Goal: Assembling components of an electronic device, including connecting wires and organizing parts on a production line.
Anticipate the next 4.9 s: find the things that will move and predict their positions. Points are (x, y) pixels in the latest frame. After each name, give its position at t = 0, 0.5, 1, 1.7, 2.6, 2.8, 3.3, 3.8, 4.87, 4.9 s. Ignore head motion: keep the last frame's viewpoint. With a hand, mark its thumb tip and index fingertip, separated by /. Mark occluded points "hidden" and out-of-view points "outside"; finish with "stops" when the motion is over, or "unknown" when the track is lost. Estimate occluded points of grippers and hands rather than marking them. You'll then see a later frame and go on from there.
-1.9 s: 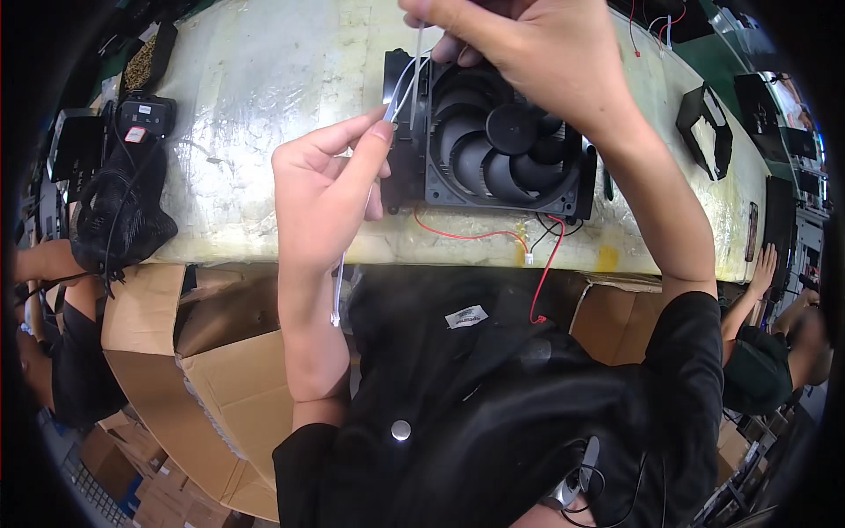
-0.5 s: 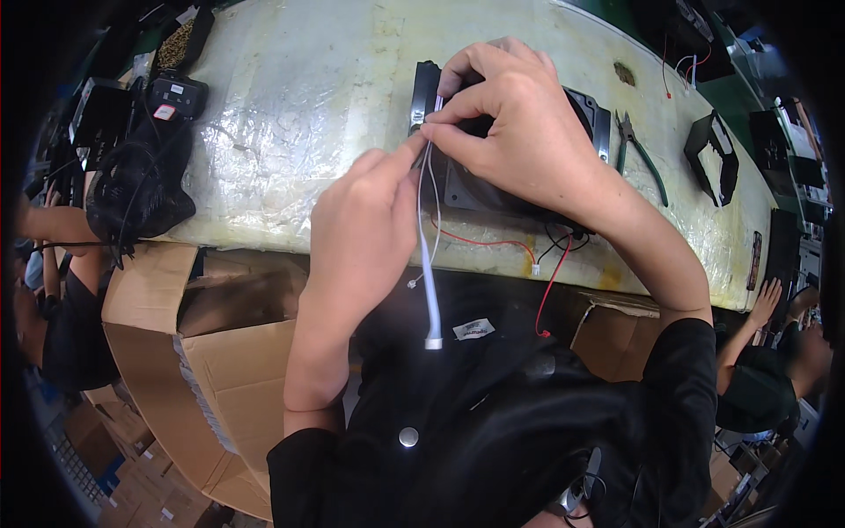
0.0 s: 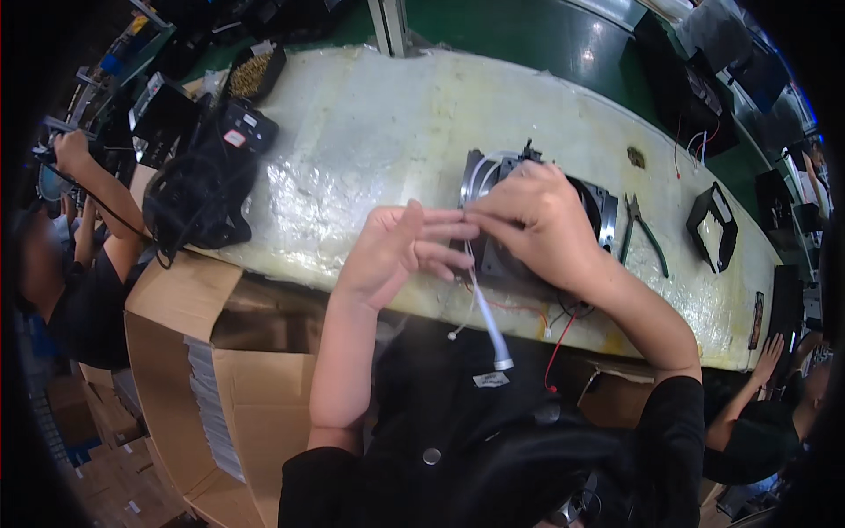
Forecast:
green-handled cutting pliers: (638, 227) (638, 227) (638, 227) (638, 227) (638, 227) (638, 227) (638, 227) (638, 227) (666, 231) (671, 223)
left hand: (435, 210)/(459, 216) (463, 216)/(459, 198) (472, 217)/(463, 196) (474, 233)/(478, 214) (456, 226)/(461, 210) (463, 223)/(472, 207) (463, 223)/(472, 207) (465, 224)/(469, 210) stops
right hand: (485, 218)/(476, 205) (488, 207)/(469, 176) (490, 207)/(472, 181) (493, 223)/(507, 194) (518, 297)/(519, 276) (461, 316)/(455, 309) (478, 326)/(475, 342) (472, 366)/(472, 342) (642, 262)/(645, 237) (632, 261)/(639, 235)

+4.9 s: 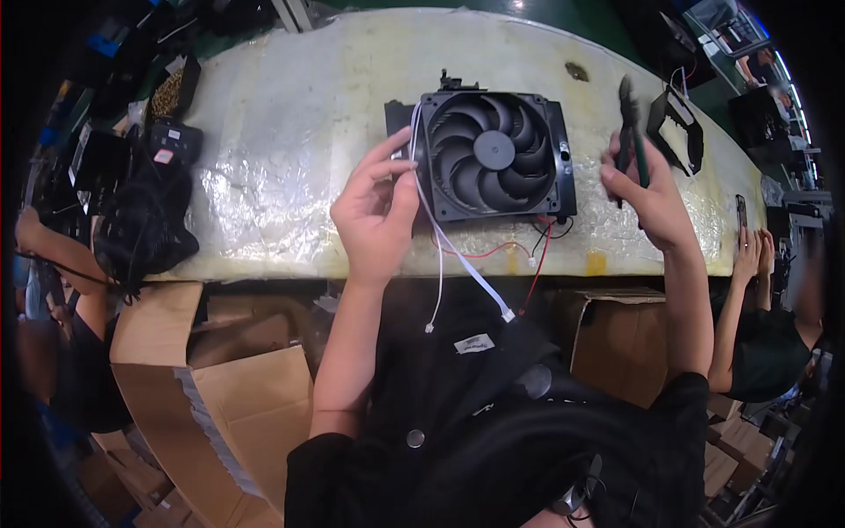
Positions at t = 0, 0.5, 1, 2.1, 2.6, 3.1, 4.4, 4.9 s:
black fan and heatsink module with wires: (483, 154) (483, 154) (483, 154) (483, 154) (483, 154) (483, 154) (638, 132) (672, 194)
green-handled cutting pliers: (630, 132) (428, 110) (487, 155) (468, 187) (617, 134) (607, 142) stops
left hand: (407, 176)/(411, 164) (413, 177)/(416, 165) (409, 170)/(406, 167) (343, 161)/(344, 161) (336, 312)/(337, 310) (353, 282)/(350, 276) outside outside
right hand: (597, 180)/(599, 152) (422, 154)/(429, 130) (549, 175)/(495, 122) (532, 187)/(477, 154) (604, 134)/(619, 106) (551, 209)/(535, 154) (679, 164)/(671, 128) (715, 230)/(698, 178)

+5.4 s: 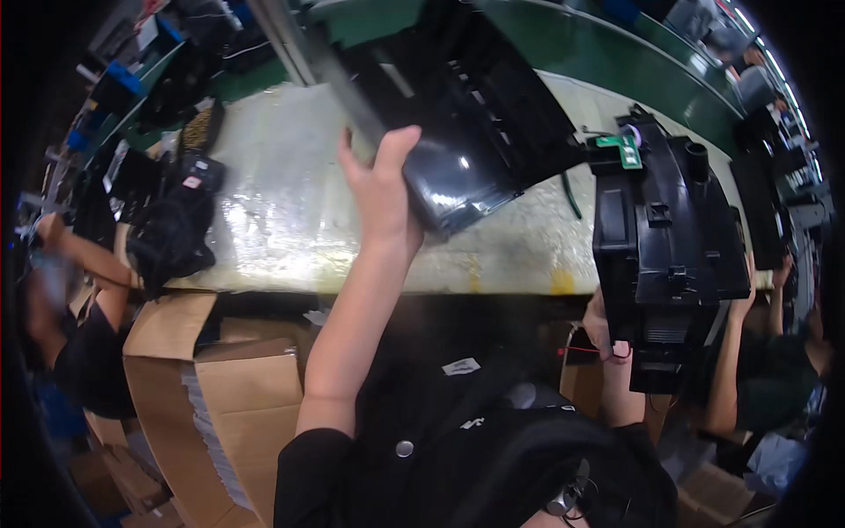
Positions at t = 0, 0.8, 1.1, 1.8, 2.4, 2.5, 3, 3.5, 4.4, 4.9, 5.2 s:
black fan and heatsink module with wires: (667, 238) (541, 228) (529, 227) (525, 236) (511, 221) (502, 219) (494, 217) (478, 202) (483, 195) (495, 191) (496, 186)
black plastic housing shell: (449, 119) (425, 158) (425, 161) (426, 166) (426, 171) (427, 168) (429, 176) (424, 226) (418, 199) (431, 197) (436, 192)
left hand: (422, 124)/(364, 123) (381, 191)/(345, 179) (374, 203)/(352, 177) (372, 209)/(356, 182) (365, 182)/(360, 165) (357, 176)/(365, 155) (353, 175)/(375, 158) (344, 140)/(383, 138) (483, 290)/(471, 249) (493, 299)/(500, 290) (509, 314)/(516, 309)
right hand: (635, 254)/(637, 209) (619, 230)/(563, 188) (583, 243)/(547, 207) (583, 260)/(546, 224) (554, 249)/(533, 232) (548, 248)/(531, 233) (544, 249)/(524, 229) (508, 241)/(495, 229) (498, 230)/(468, 239) (503, 227)/(481, 223) (501, 225)/(479, 223)

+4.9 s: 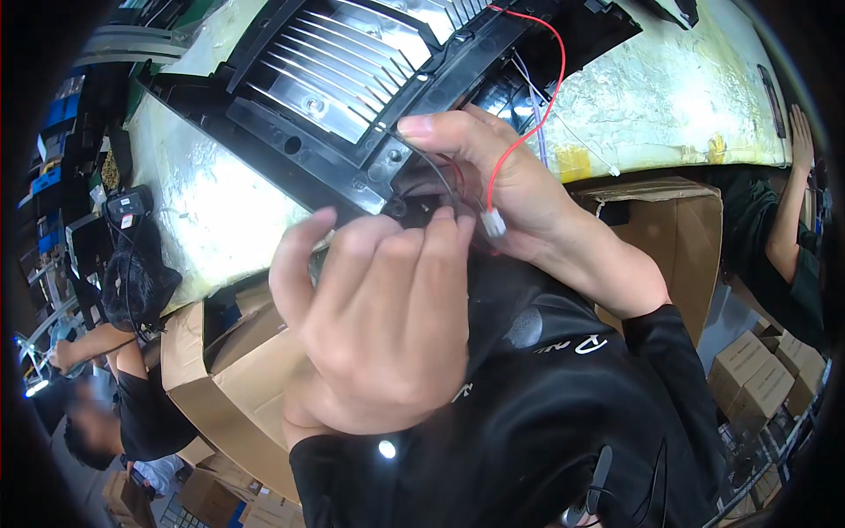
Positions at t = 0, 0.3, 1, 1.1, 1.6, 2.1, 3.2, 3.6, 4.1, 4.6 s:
black fan and heatsink module with wires: (376, 73) (378, 63) (395, 77) (390, 71) (402, 61) outside hidden hidden hidden hidden
black plastic housing shell: (297, 125) (294, 124) (333, 140) (333, 138) (376, 94) (355, 5) hidden hidden hidden hidden
left hand: (434, 231)/(437, 219) (459, 256)/(469, 247) (274, 124)/(238, 99) (266, 121)/(243, 86) (251, 124)/(258, 91) (211, 75)/(284, 29) outside/(313, 10) outside/(340, 3) outside unknown
right hand: (410, 121)/(390, 121) (406, 119)/(390, 119) (418, 131)/(413, 113) (409, 131)/(408, 110) (712, 114)/(691, 100) outside unknown

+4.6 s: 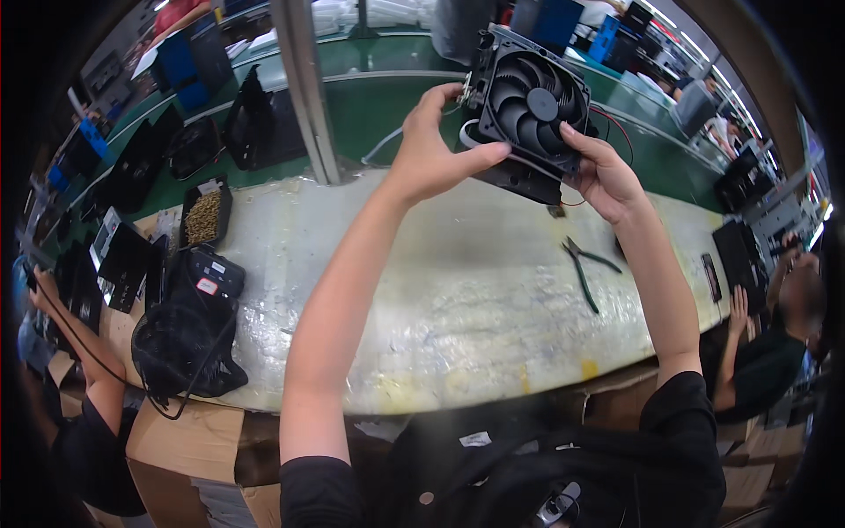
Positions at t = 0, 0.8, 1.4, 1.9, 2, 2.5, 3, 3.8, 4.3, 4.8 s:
black fan and heatsink module with wires: (528, 116) (547, 321) (509, 298) (497, 311) stops
white zip tie: hidden hidden hidden hidden hidden hidden (602, 253) (481, 308) (466, 306) (470, 334)
left hand: (506, 156)/(456, 87) (498, 327)/(484, 327) (468, 348)/(462, 327) (462, 346)/(456, 318) (460, 347)/(454, 319) (455, 344)/(450, 318) (461, 372)/(455, 342) (460, 372)/(455, 344) (458, 371)/(453, 344) (469, 370)/(463, 344)
right hand: (565, 126)/(551, 126) (577, 336)/(559, 336) (519, 329)/(496, 323) (645, 230)/(648, 227) (636, 226)/(641, 226) (638, 224)/(640, 221) (602, 254)/(587, 229) (487, 279)/(478, 246) (467, 297)/(451, 270) (479, 321)/(472, 316)

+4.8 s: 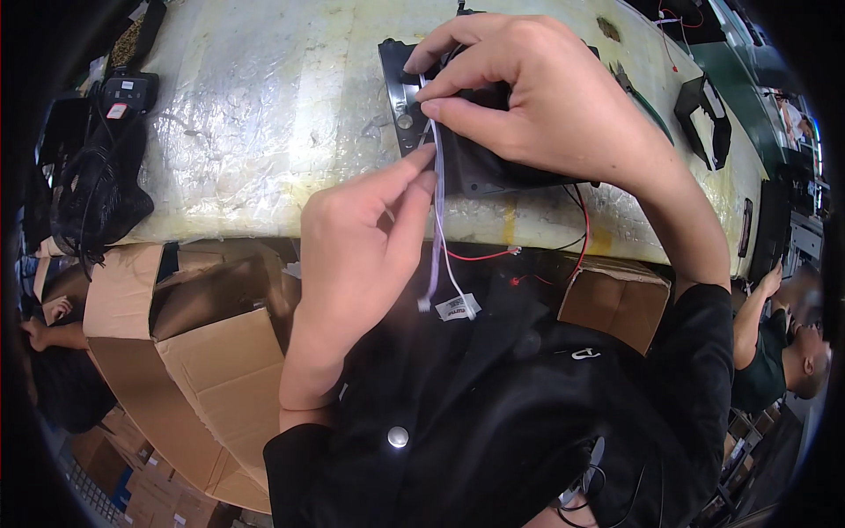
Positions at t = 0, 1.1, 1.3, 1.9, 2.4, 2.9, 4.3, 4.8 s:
green-handled cutting pliers: (636, 95) (636, 95) (636, 95) (636, 95) (636, 95) (636, 95) (495, 134) (489, 141)
white zip tie: (428, 121) (427, 95) (427, 95) (426, 113) (432, 134) (412, 133) (401, 127) (423, 119)
left hand: (422, 185)/(423, 144) (424, 126)/(410, 97) (429, 126)/(396, 85) (429, 129)/(403, 96) (429, 144)/(431, 124) (416, 144)/(413, 128) (405, 133)/(402, 116) (359, 103)/(367, 100)
right hand: (447, 101)/(437, 91) (453, 95)/(414, 55) (454, 93)/(416, 50) (449, 108)/(422, 29) (459, 153)/(462, 94) (452, 160)/(443, 148) (596, 163)/(533, 93) (577, 172)/(541, 125)

